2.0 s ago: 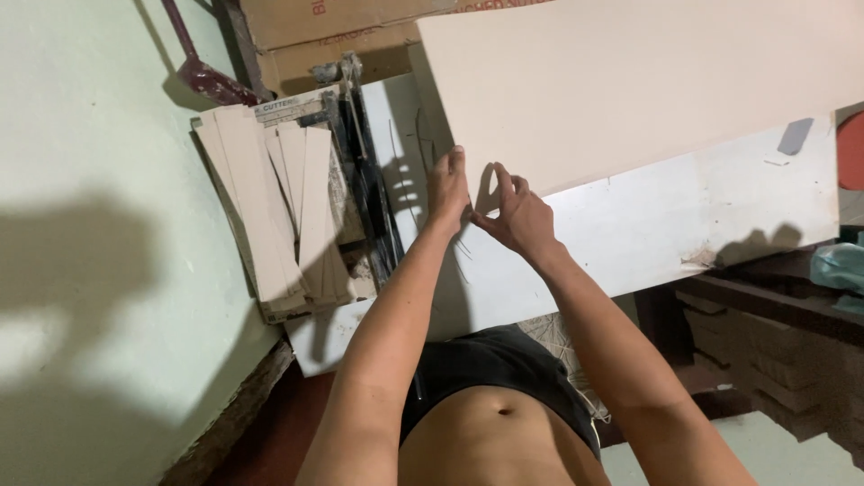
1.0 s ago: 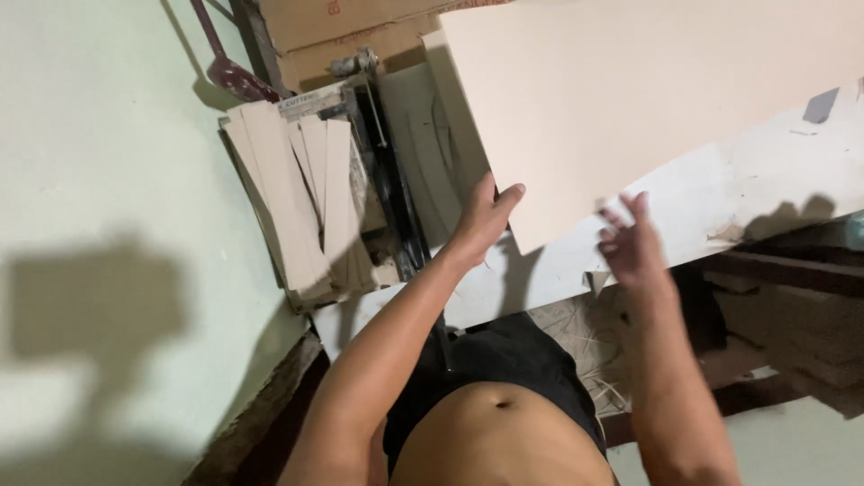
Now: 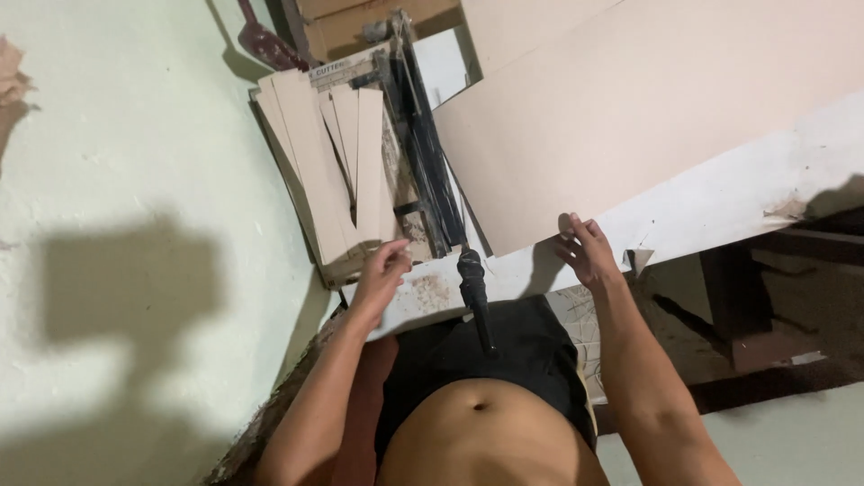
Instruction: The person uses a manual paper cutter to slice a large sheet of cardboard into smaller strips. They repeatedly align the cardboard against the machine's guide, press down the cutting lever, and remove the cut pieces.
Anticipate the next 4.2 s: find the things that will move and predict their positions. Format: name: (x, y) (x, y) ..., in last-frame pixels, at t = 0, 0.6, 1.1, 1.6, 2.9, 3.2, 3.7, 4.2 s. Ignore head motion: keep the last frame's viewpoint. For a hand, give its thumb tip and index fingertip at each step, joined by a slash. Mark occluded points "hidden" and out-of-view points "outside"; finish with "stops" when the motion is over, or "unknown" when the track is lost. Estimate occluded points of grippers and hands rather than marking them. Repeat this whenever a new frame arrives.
large beige cardboard sheet: (635, 115) (618, 125) (594, 107) (586, 108) (602, 107) (615, 109) (604, 120) (607, 117)
beige cardboard strip: hidden hidden hidden hidden (423, 144) (365, 166) (362, 149) (362, 149)
left hand: (409, 257)/(407, 244) (435, 240)/(429, 225) (441, 203)/(422, 145) (433, 204)/(417, 145) (444, 189)/(450, 185) (402, 252)/(406, 257) (442, 217)/(424, 154) (437, 218)/(424, 154)
right hand: (570, 215)/(576, 227) (525, 226)/(528, 235) (510, 201)/(505, 216) (504, 202)/(499, 220) (491, 242)/(507, 230) (554, 196)/(557, 207) (517, 209)/(517, 216) (468, 295)/(478, 252)

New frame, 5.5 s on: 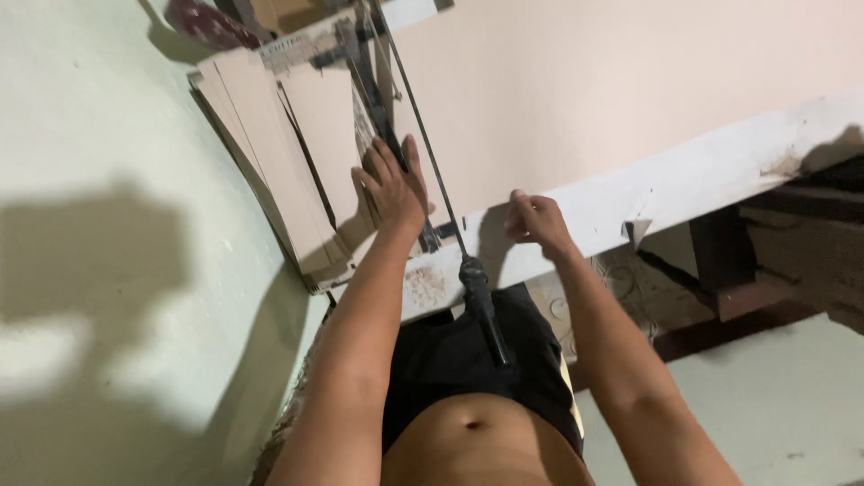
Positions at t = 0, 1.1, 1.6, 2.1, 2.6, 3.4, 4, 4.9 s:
large beige cardboard sheet: (614, 81) (641, 72) (649, 67) (628, 83) (605, 91) (651, 85) (632, 99) (636, 74)
beige cardboard strip: hidden (387, 155) (313, 142) (326, 132) (331, 140) (331, 140) hidden hidden
beige cardboard strip: hidden hidden hidden hidden hidden (413, 131) (343, 144) (338, 142)
left hand: (432, 210)/(406, 141) (416, 251)/(415, 248) (376, 200)/(336, 159) (381, 175)/(346, 135) (426, 197)/(398, 133) (456, 195)/(446, 185) (379, 237)/(389, 230) (430, 204)/(405, 137)
right hand: (510, 194)/(510, 208) (530, 225)/(533, 216) (583, 175)/(587, 186) (538, 192)/(538, 200) (516, 188)/(515, 212) (493, 285)/(512, 235) (531, 206)/(532, 208) (476, 281)/(479, 239)

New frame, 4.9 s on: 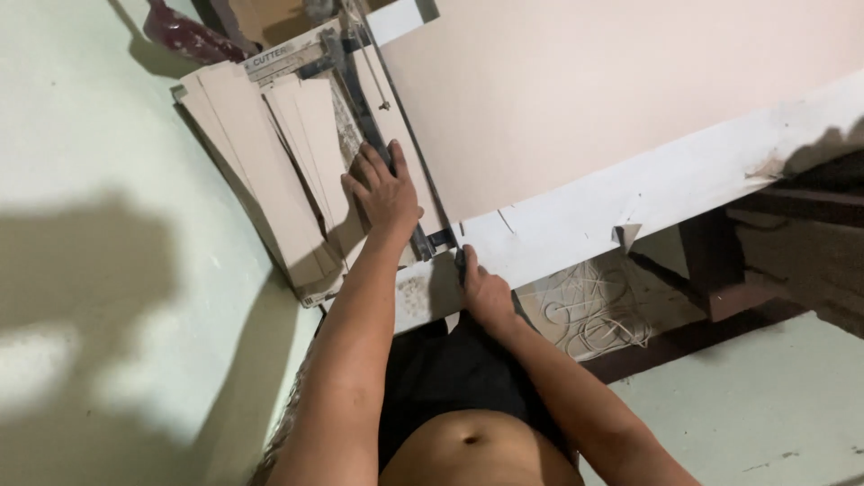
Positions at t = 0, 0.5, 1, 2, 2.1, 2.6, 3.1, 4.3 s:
large beige cardboard sheet: (614, 81) (614, 81) (617, 90) (616, 68) (616, 68) (616, 68) (601, 81) (619, 63)
beige cardboard strip: (396, 132) (395, 149) (321, 159) (317, 143) (317, 143) (317, 143) hidden hidden
beige cardboard strip: hidden hidden hidden hidden hidden (395, 132) (320, 144) (318, 149)
left hand: (421, 208)/(393, 142) (442, 233)/(444, 240) (372, 248)/(373, 245) (418, 199)/(387, 139) (418, 200)/(388, 136) (437, 217)/(435, 207) (399, 203)/(399, 181) (434, 190)/(443, 175)
right hand: (469, 285)/(471, 243) (509, 213)/(532, 206) (522, 200)/(521, 209) (462, 293)/(476, 229) (461, 299)/(470, 248) (507, 232)/(515, 218) (530, 191)/(535, 186) (499, 247)/(501, 233)

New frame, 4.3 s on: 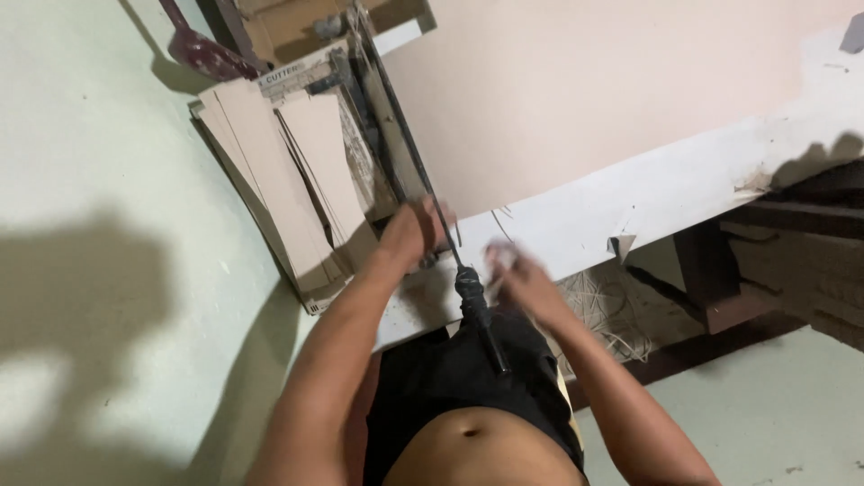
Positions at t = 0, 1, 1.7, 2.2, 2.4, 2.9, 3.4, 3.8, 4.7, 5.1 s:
large beige cardboard sheet: (601, 88) (571, 95) (580, 89) (593, 115) (566, 115) (570, 100) (570, 100) (583, 97) (556, 93) (556, 93)
beige cardboard strip: (396, 146) (322, 161) (322, 161) hidden hidden hidden hidden hidden hidden hidden
beige cardboard strip: hidden hidden (401, 149) (327, 164) (323, 162) (323, 162) (323, 162) (323, 162) hidden hidden
beige cardboard strip: hidden hidden hidden hidden hidden hidden (393, 144) (381, 167) (328, 160) (328, 160)
left hand: (431, 204)/(440, 190) (420, 215)/(393, 153) (436, 213)/(432, 191) (387, 248)/(389, 239) (405, 215)/(400, 185) (422, 219)/(396, 158) (425, 218)/(407, 157) (419, 262)/(416, 265) (421, 220)/(395, 165) (422, 221)/(396, 158)
right hand: (492, 257)/(494, 245) (496, 215)/(495, 224) (472, 288)/(486, 255) (550, 204)/(554, 209) (521, 204)/(524, 206) (481, 221)/(488, 222) (458, 310)/(474, 263) (535, 185)/(542, 193) (487, 224)/(491, 218) (473, 298)/(473, 255)

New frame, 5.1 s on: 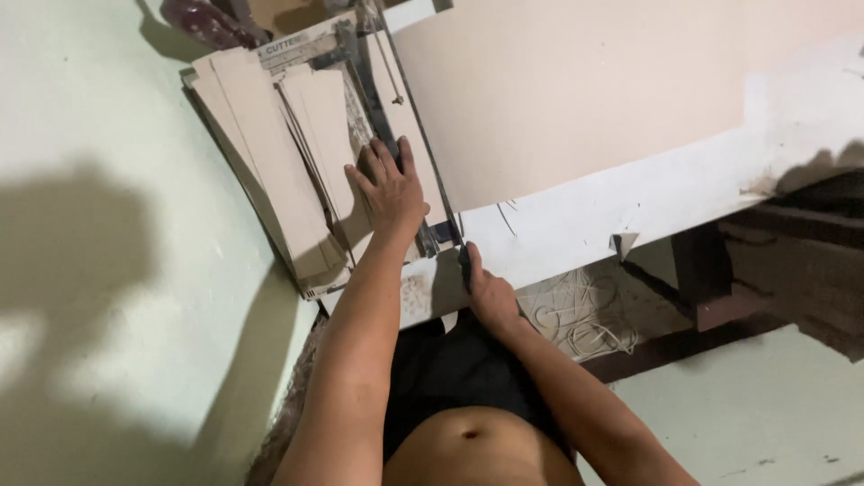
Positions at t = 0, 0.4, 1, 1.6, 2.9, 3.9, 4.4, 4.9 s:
large beige cardboard sheet: (574, 88) (574, 88) (574, 88) (548, 100) (573, 97) (626, 119) (652, 129) (648, 117)
beige cardboard strip: (405, 124) (406, 145) (329, 148) (328, 149) hidden hidden hidden hidden
beige cardboard strip: hidden hidden hidden hidden (371, 165) (331, 139) (329, 154) (329, 154)
left hand: (424, 213)/(401, 147) (449, 231)/(450, 240) (396, 212)/(402, 198) (434, 217)/(405, 151) (413, 261)/(413, 265) (354, 217)/(329, 162) (422, 241)/(381, 206) (426, 321)/(395, 277)
right hand: (472, 295)/(474, 251) (505, 253)/(509, 232) (538, 192)/(540, 193) (502, 202)/(503, 204) (535, 236)/(537, 226) unknown

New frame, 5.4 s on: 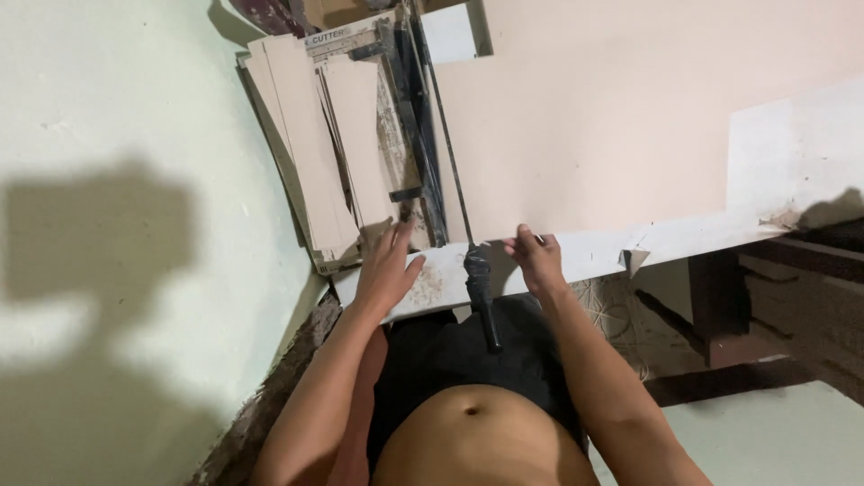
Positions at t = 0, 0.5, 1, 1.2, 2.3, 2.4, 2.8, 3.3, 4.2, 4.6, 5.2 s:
large beige cardboard sheet: (581, 142) (566, 99) (560, 97) (560, 97) (577, 119) (571, 133) (555, 115) (564, 103) (547, 135) (546, 109) (546, 109)
beige cardboard strip: hidden hidden hidden hidden hidden hidden hidden (431, 119) (340, 130) stops
left hand: (422, 255)/(414, 214) (445, 193)/(432, 134) (435, 195)/(424, 128) (434, 198)/(423, 133) (394, 232)/(399, 238) (382, 222)/(396, 218) (440, 203)/(422, 140) (436, 202)/(421, 135) (410, 200)/(417, 173) (440, 202)/(424, 132) (432, 189)/(441, 151)
right hand: (523, 224)/(528, 231) (509, 195)/(510, 201) (440, 283)/(476, 234) (446, 296)/(470, 241) (559, 187)/(563, 203) (553, 205)/(554, 211) (519, 200)/(516, 210) (467, 288)/(476, 241) (530, 215)/(535, 223) (505, 210)/(505, 223) (454, 305)/(494, 250)

